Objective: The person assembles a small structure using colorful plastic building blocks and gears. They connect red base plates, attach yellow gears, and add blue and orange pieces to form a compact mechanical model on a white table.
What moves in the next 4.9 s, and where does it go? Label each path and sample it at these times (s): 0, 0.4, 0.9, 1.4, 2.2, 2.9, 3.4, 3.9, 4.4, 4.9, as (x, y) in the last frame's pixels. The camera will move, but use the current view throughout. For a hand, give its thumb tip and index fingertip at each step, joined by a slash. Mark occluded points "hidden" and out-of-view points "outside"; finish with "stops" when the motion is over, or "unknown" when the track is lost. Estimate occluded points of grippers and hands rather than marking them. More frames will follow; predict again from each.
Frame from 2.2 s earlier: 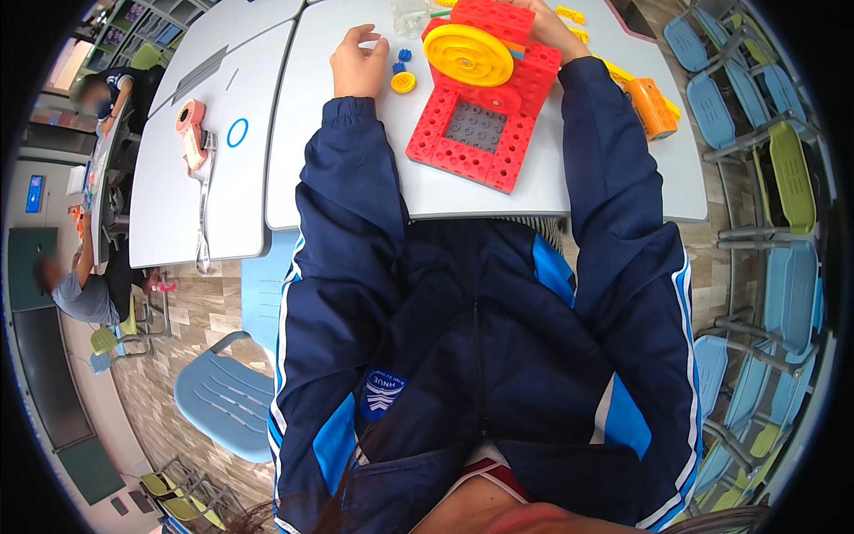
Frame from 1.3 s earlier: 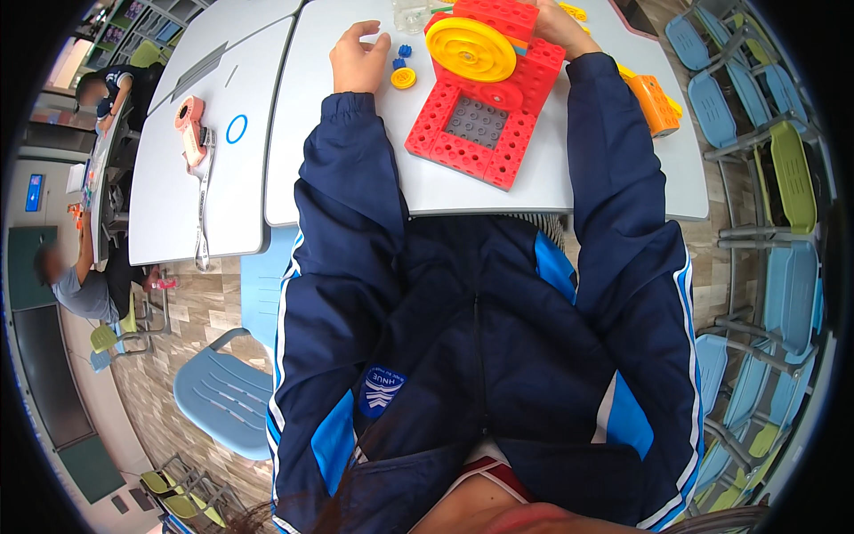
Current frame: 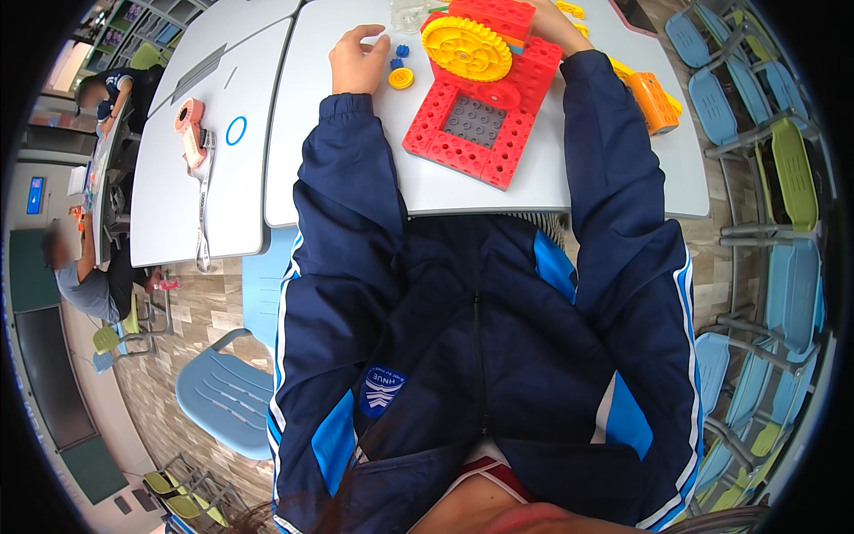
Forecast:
left hand: (385, 37)/(380, 28) (386, 39)/(381, 31) (386, 38)/(381, 31) (386, 38)/(382, 30) (387, 37)/(383, 29) (391, 40)/(388, 29) (389, 43)/(387, 32) (389, 43)/(389, 29) (388, 43)/(389, 30) (419, 22)/(415, 0)
right hand: outside/(475, 6) (490, 8)/(488, 12) (501, 21)/(490, 4) outside/(479, 5) (502, 10)/(483, 8) (493, 11)/(486, 8) outside/(476, 3) outside/(475, 4) (493, 10)/(488, 3) (481, 10)/(472, 5)

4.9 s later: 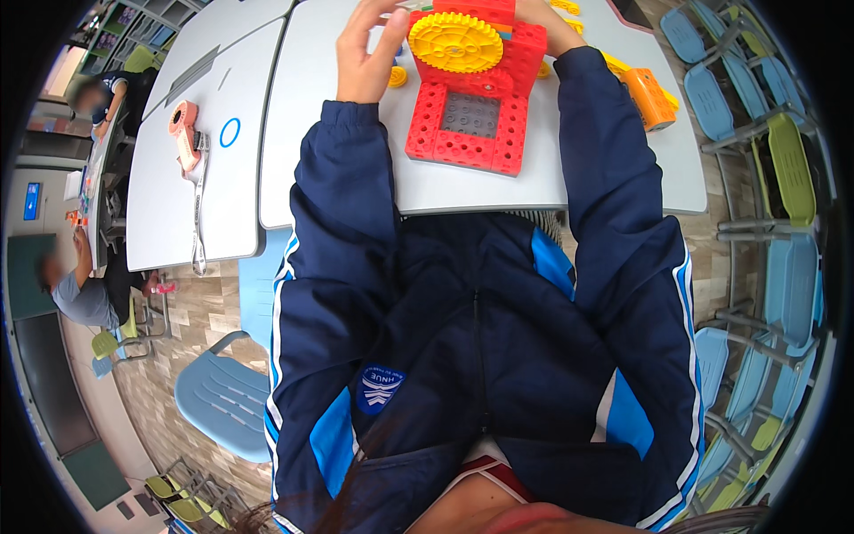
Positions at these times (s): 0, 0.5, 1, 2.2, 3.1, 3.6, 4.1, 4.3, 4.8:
left hand: (411, 19)/outside (450, 37)/(431, 2) (460, 44)/outside (471, 73)/(444, 2) (469, 71)/(444, 0) (469, 70)/(448, 5) (465, 73)/(447, 13) stops
right hand: (474, 6)/(465, 1) outside (532, 41)/(505, 13) (493, 105)/(474, 47) (495, 98)/(484, 36) (500, 97)/(487, 41) stops

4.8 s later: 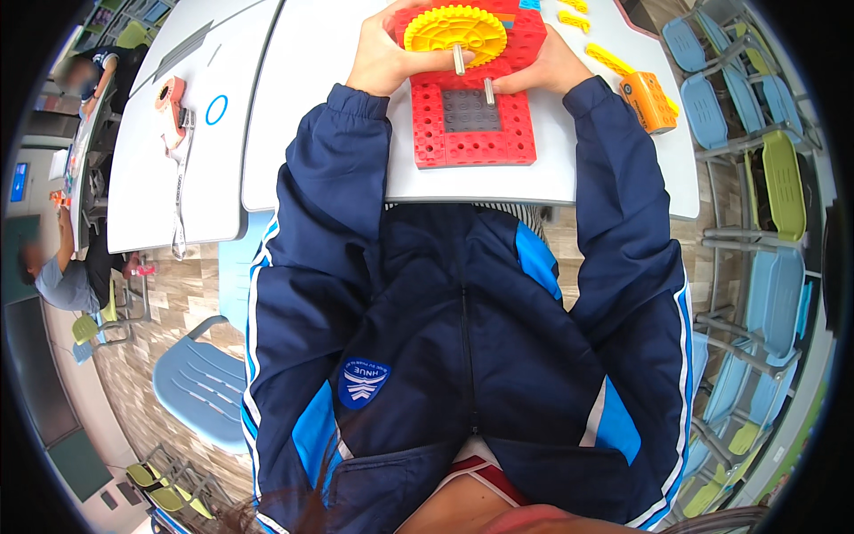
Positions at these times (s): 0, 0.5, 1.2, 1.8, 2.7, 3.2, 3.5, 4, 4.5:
yellow crank handle: (574, 21) (574, 21) (574, 21) (574, 21) (478, 79) (469, 74) (468, 70) (474, 83) (465, 72)
long gray axle: (459, 59) (448, 51) (444, 55) (446, 47) (460, 47) stops
left hand: (468, 57)/(457, 1) (460, 54)/outside (444, 51)/(432, 10) (456, 61)/outside (450, 50)/outside stops
right hand: (497, 84)/(488, 33) (489, 79)/(484, 29) (486, 80)/(478, 34) (554, 35)/outside (483, 89)/(471, 40) (468, 86)/(462, 58) (471, 83)/(466, 57) (482, 99)/(465, 70) (482, 77)/(476, 66)

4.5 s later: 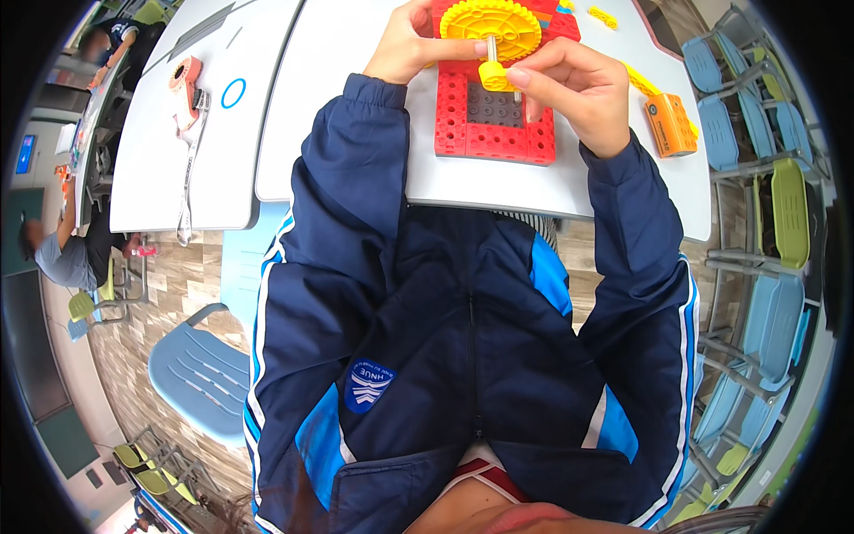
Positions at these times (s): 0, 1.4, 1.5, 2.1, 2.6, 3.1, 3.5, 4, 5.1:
yellow crank handle: (498, 77) (498, 87) (498, 87) (493, 74) (501, 56) (503, 52) (521, 43) (510, 37) (523, 48)
long gray axle: (491, 49) (490, 52) (490, 52) (488, 43) (496, 54) (498, 56) (506, 56) (505, 55) (514, 57)
gray axle: (518, 95) hidden hidden hidden hidden hidden (526, 86) (525, 78) (531, 84)
left hand: (484, 50)/outside (482, 56)/outside (483, 56)/outside (478, 49)/outside (482, 61)/outside (490, 71)/outside (479, 79)/(483, 43) stops
right hand: (520, 84)/(513, 73) (508, 96)/(517, 92) (509, 94)/(518, 91) (504, 76)/(514, 82) (509, 55)/(523, 56) (508, 74)/(534, 76) (527, 62)/(534, 76) (491, 93)/(516, 42) (535, 65)/(554, 66)

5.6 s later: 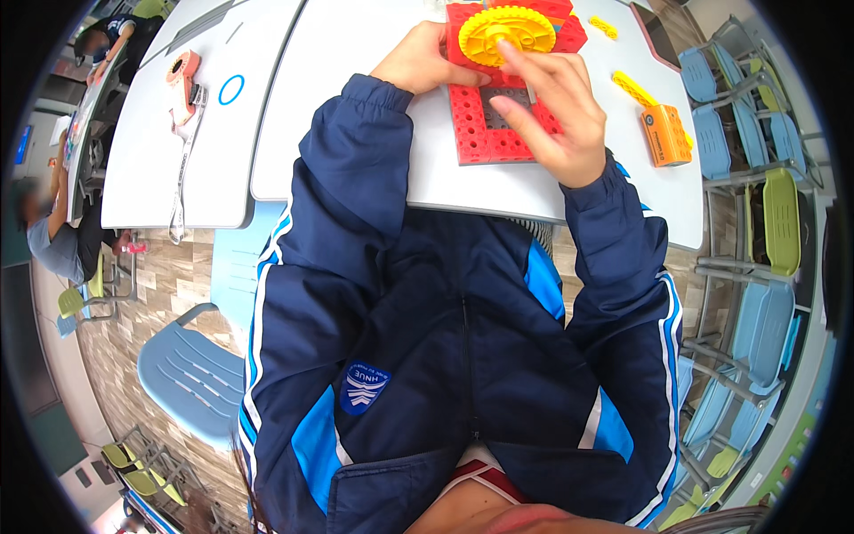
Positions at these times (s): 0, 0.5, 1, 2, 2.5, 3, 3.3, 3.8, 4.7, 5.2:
large yellow gear: (507, 36) (507, 35) (509, 35) (508, 37) (509, 34) (508, 37) (502, 32) (503, 31) (496, 55) (497, 53)
yellow crank handle: (508, 45) (524, 54) (490, 53) (528, 48) (532, 47) (532, 51) (561, 102) (594, 69) hidden hidden
long gray axle: (516, 64) (516, 63) (515, 64) (513, 65) (518, 62) (514, 56) (511, 52) (511, 53) (489, 77) (489, 79)
gray axle: (531, 92) hidden hidden (530, 90) (529, 87) (529, 83) (529, 81) (532, 81) (518, 115) (523, 110)
small red gear: hidden hidden hidden hidden hidden hidden hidden (530, 65) (523, 97) (525, 93)
left hand: (484, 83)/(490, 50) (485, 82)/(491, 50) (485, 82)/(492, 52) (489, 85)/(493, 49) (495, 70)/outside (490, 60)/outside (503, 55)/outside (493, 58)/outside (490, 102)/outside (498, 92)/(484, 20)
right hand: (501, 99)/(501, 52) (531, 81)/(536, 71) (507, 101)/(498, 80) (534, 65)/(558, 41) (491, 61)/(539, 32) (497, 56)/(531, 37) (520, 93)/(564, 70) (576, 69)/(580, 61) (524, 27)/(497, 15) (513, 23)/(493, 9)

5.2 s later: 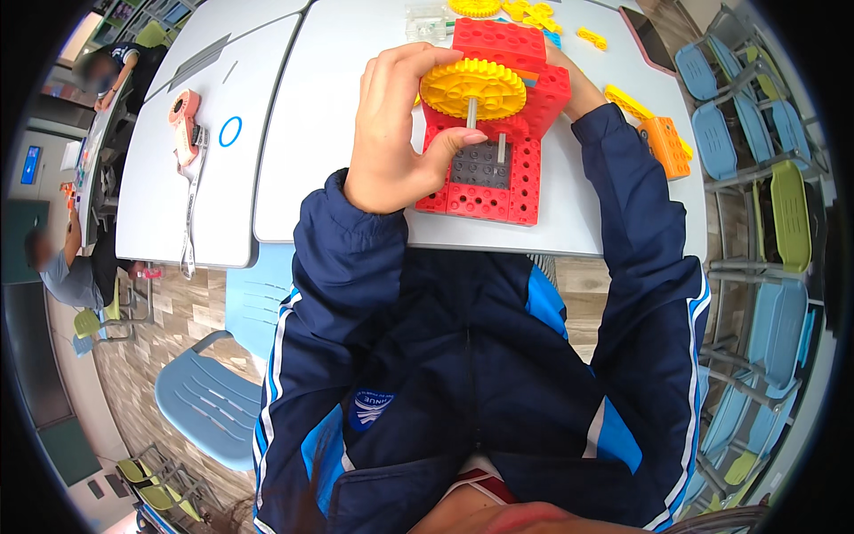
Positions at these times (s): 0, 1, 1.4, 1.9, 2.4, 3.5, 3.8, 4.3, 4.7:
large yellow gear: (472, 89) (382, 111) (371, 116) (371, 124) stops
long gray axle: (471, 113) hidden hidden hidden (502, 331) (362, 84) stops
small yellow wheel: hidden hidden (564, 29) (636, 61) hidden hidden hidden hidden hidden
left hand: (478, 128)/(454, 57) (388, 126)/(348, 109) (355, 135)/(357, 114) (374, 160)/(355, 137) (461, 315)/(454, 308) (477, 160)/(474, 113) (520, 171)/(524, 114) (519, 137)/(517, 112) (508, 159)/(513, 145)
right hand: (494, 49)/(474, 35) outside (576, 27)/(561, 8) (650, 77)/(634, 40) (573, 356)/(571, 358) (519, 73)/(505, 69) (515, 67)/(496, 69) (509, 67)/(496, 63) (541, 38)/(519, 44)

